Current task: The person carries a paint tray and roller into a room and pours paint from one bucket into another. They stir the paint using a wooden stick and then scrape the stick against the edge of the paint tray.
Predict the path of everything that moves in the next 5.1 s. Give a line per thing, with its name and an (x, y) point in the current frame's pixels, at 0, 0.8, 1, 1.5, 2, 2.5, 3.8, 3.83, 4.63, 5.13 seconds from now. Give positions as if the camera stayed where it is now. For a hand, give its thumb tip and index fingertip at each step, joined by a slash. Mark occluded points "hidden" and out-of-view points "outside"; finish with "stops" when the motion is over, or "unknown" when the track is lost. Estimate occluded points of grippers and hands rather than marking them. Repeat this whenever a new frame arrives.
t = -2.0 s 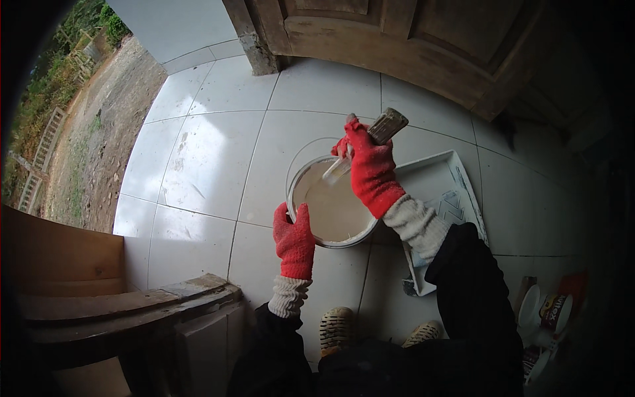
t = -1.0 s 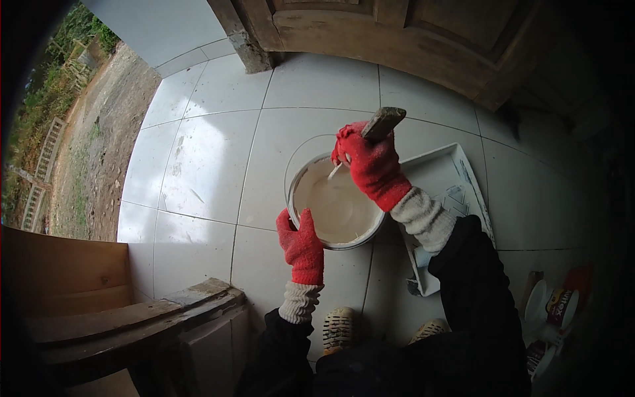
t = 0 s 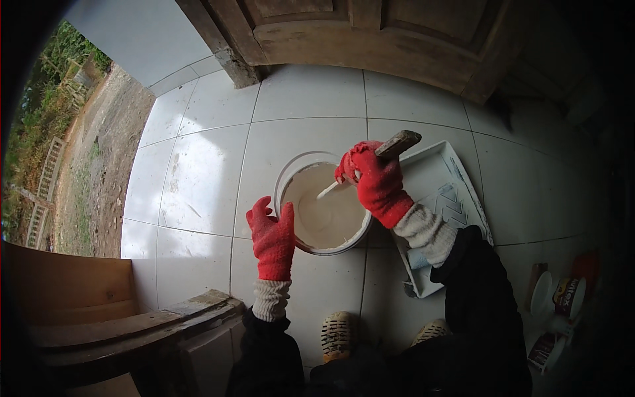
white paint bucket: (323, 205) (332, 222) (355, 219) (361, 225) (366, 228) (367, 224) (363, 196) (363, 196) (355, 199) (338, 196)
wooden stirring stick: (363, 165) (414, 249) (437, 245) (426, 223) (435, 266) (426, 265) (482, 219) (483, 219) (491, 221) (491, 213)
left hand: (292, 202)/(271, 199) (314, 201)/(298, 211) (332, 203)/(314, 211) (359, 207)/(341, 211) (382, 215)/(365, 207) (376, 208)/(358, 205) (358, 151)/(334, 163) (359, 151)/(334, 164) (341, 162)/(325, 171) (304, 196)/(293, 207)
right hand: (351, 151)/(357, 169) (453, 259)/(448, 242) (481, 265)/(469, 241) (475, 248)/(452, 220) (459, 273)/(447, 255) (466, 279)/(451, 264) (530, 282)/(521, 264) (531, 281)/(522, 263) (527, 274)/(529, 254) (529, 268)/(530, 247)

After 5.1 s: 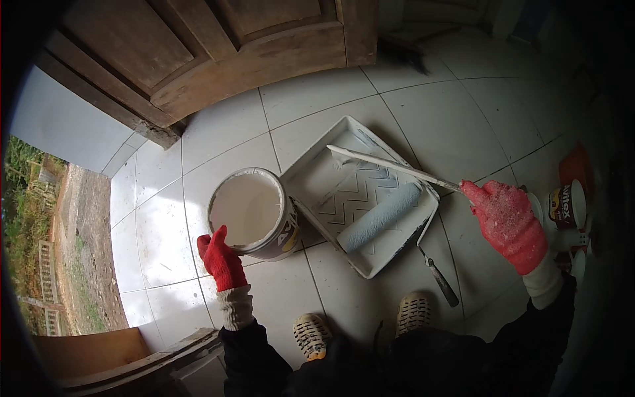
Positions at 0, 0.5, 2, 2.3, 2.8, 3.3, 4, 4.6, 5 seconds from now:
white paint bucket: (254, 214) (253, 230) stops
wooden stirring stick: (400, 168) (403, 166) (372, 142) (377, 148) (380, 159) (371, 158) (369, 167) stops
white paint tray: (358, 196) (358, 196) (346, 162) (354, 158) stops
left hand: (220, 226)/(217, 238) (273, 277)/(278, 275) (355, 228)/(343, 219) (398, 231)/(401, 234) (408, 183)/(423, 185) (417, 197)/(414, 182) (371, 216)/(377, 218) (367, 222)/(356, 227) (356, 224)/(344, 226)
right hand: (480, 206)/(468, 183) (478, 194)/(467, 177) (431, 177)/(422, 158) (431, 182)/(422, 163) (428, 195)/(425, 178) (416, 205)/(416, 183) (405, 191)/(405, 174) (411, 193)/(411, 173) (413, 194)/(412, 174)

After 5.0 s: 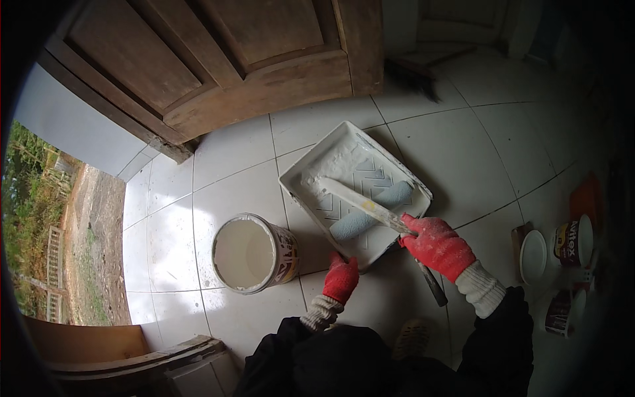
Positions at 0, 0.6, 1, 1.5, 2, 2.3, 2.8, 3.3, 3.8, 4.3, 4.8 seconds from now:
white paint bucket: (254, 253) (254, 253) (254, 253) (254, 253) (252, 252) (255, 248) (257, 243) (266, 245) (264, 246) stops
wooden stirring stick: (367, 205) (363, 203) (364, 206) (376, 184) (365, 201) (366, 206) (369, 206) (377, 180) (373, 180) (367, 183) (370, 186)
left hand: (352, 254)/(342, 254) (352, 254)/(341, 253) (352, 255)/(341, 255) (294, 289)/(297, 287) (219, 260)/(222, 262) (224, 264)/(223, 264) (230, 258)/(226, 260) (236, 257)/(231, 258) (235, 260)/(230, 260) stops
right hand: (404, 235)/(407, 213) (400, 231)/(403, 210) (403, 232)/(404, 211) (409, 215)/(411, 194) (405, 223)/(406, 203) (406, 229)/(408, 208) (409, 226)/(411, 208) (416, 200)/(418, 185) (406, 209)/(409, 191) (410, 209)/(412, 194) (412, 222)/(406, 203)

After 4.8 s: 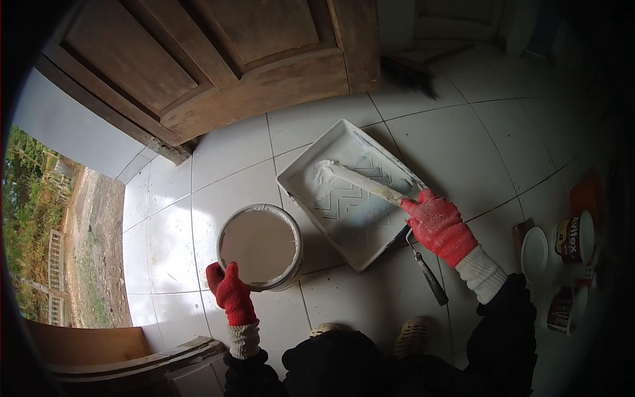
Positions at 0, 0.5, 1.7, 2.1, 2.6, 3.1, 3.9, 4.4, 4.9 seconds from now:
wooden stirring stick: (369, 185) (359, 199) (375, 203) (384, 196) (361, 208) (364, 205) (377, 190) (388, 173) (377, 181)
right hand: (411, 221)/(405, 201) (405, 229)/(396, 212) (416, 226)/(419, 202) (424, 223)/(429, 197) (399, 235)/(404, 212) (405, 232)/(409, 208) (415, 217)/(419, 198) (422, 208)/(427, 188) (409, 211)/(415, 190)

